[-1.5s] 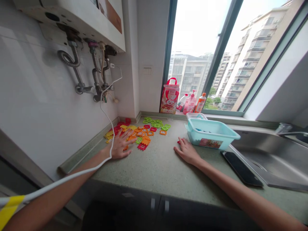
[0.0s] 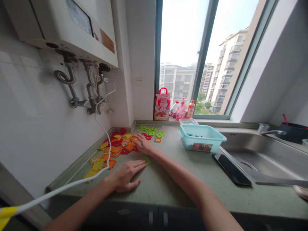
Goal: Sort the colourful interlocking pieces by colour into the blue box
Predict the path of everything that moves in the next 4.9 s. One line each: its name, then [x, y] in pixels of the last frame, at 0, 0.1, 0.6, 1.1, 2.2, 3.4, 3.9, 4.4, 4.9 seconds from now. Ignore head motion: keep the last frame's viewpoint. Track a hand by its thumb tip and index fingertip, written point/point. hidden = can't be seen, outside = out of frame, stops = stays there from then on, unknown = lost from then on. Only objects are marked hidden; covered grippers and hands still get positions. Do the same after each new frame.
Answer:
green square piece: [147, 161] [153, 159] [163, 157] stops
green interlocking piece: [160, 135] [160, 135] [160, 135] [164, 146] [167, 151] hidden hidden hidden hidden
left hand: [138, 182]/[148, 165] [144, 177]/[155, 162] [160, 145]/[159, 143] [153, 143]/[149, 140] [158, 146]/[160, 142] [157, 125]/[149, 123] [167, 134]/[161, 129] [171, 147]/[168, 141] [153, 127]/[149, 125]
right hand: [135, 142]/[134, 136] [149, 138]/[147, 133] [163, 139]/[162, 138] [169, 150]/[167, 149] [168, 155]/[166, 151] [197, 130]/[197, 126] [185, 138]/[182, 137] [172, 152]/[169, 144] [171, 155]/[172, 152]

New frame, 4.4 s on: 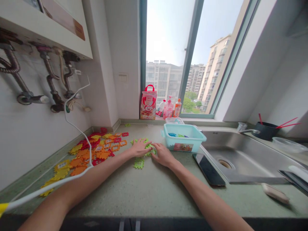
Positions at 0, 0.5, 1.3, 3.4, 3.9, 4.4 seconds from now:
green interlocking piece: hidden hidden [148, 154] [181, 130] hidden hidden
left hand: [152, 148]/[151, 142] [136, 127]/[133, 124] [131, 149]/[132, 149] unknown
right hand: [152, 154]/[150, 145] [152, 157]/[153, 154] [148, 157]/[145, 153] [179, 132]/[181, 128] [151, 153]/[145, 145] [148, 161]/[146, 156]

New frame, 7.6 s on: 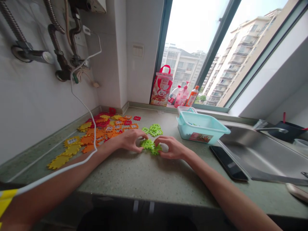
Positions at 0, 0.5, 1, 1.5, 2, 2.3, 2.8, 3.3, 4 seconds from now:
green square piece: [156, 150] [156, 150] [156, 149] [184, 116] [199, 118] hidden hidden hidden hidden
green square piece: [157, 148] [157, 149] [156, 148] [184, 115] [199, 118] hidden hidden hidden hidden
green interlocking piece: [147, 144] [146, 144] [145, 143] [145, 139] [145, 139] [145, 140] [146, 143] [148, 143] [202, 112]
left hand: [142, 148]/[147, 141] [145, 150]/[150, 138] [146, 149]/[146, 140] [146, 145]/[144, 136] [146, 145]/[144, 136] [146, 146]/[144, 137] [149, 151]/[148, 142] [149, 154]/[153, 139] [144, 146]/[145, 138]
right hand: [160, 152]/[155, 148] [158, 155]/[154, 149] [158, 154]/[154, 146] [182, 122]/[184, 117] [198, 117]/[201, 114] [171, 132]/[167, 125] [153, 152]/[149, 143] [152, 152]/[149, 144] [201, 116]/[204, 112]

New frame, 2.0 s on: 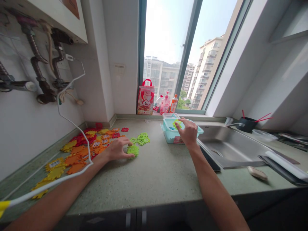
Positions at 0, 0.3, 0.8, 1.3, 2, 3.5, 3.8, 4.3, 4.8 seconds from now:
green interlocking piece: [133, 150] [133, 151] [134, 154] [136, 153] [179, 119] hidden hidden hidden hidden
green interlocking piece: hidden hidden hidden hidden [132, 153] [169, 122] [176, 119] hidden hidden
small bunch of green pieces: hidden hidden hidden hidden [142, 141] [142, 141] [142, 141] [144, 144] [146, 146]
left hand: [134, 156]/[132, 147] [134, 157]/[132, 148] [138, 161]/[136, 153] [138, 164]/[140, 149] [132, 157]/[134, 149] [135, 148]/[134, 140] [131, 148]/[134, 142] [132, 149]/[137, 147] [135, 153]/[138, 151]
right hand: [176, 123]/[179, 120] [155, 139]/[151, 134] [141, 161]/[137, 153] [140, 161]/[137, 154] [178, 123]/[181, 118] [169, 125]/[171, 122] [176, 122]/[179, 121] [145, 148]/[143, 140] [149, 149]/[147, 144]

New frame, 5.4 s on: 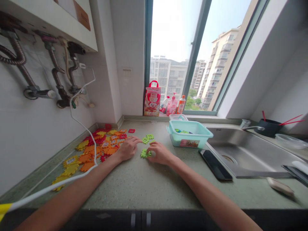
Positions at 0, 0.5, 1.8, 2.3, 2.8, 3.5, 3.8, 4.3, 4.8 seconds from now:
small bunch of green pieces: [146, 153] [183, 121] hidden hidden hidden hidden hidden hidden hidden
stack of green pieces: [148, 139] [155, 144] [148, 157] [151, 158] [150, 158] [158, 140] [196, 119] [190, 130] [190, 130]
left hand: [136, 146]/[144, 143] [157, 143]/[156, 136] [140, 156]/[143, 148] [149, 164]/[151, 155] [140, 140]/[141, 143] [143, 143]/[143, 147] [144, 145]/[145, 147] [145, 147]/[146, 150] [122, 149]/[125, 145]
right hand: [149, 159]/[147, 155] [183, 126]/[184, 122] [157, 152]/[156, 148] [159, 152]/[157, 147] [154, 158]/[148, 154] [159, 145]/[157, 142] [192, 124]/[196, 121] [173, 134]/[168, 133] [155, 152]/[151, 151]

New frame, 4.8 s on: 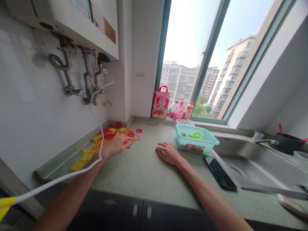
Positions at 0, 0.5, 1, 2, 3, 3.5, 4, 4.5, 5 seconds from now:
heap of orange and red pieces: [113, 135] [116, 142] [116, 141] [126, 141] [138, 137] stops
bunch of yellow pieces: [84, 158] [93, 148] [107, 138] hidden [128, 139] stops
yellow interlocking piece: hidden hidden hidden [95, 138] hidden hidden [105, 141] [104, 144] [107, 158]
left hand: [131, 144]/[133, 141] [100, 152]/[104, 143] [106, 141]/[109, 138] [127, 150]/[126, 141] unknown
right hand: [160, 152]/[156, 151] [158, 152]/[154, 152] [150, 159]/[147, 154] [127, 148]/[127, 140] [138, 160]/[133, 153] [143, 153]/[143, 146] [144, 153]/[143, 147] [145, 155]/[143, 148] [145, 155]/[142, 150]

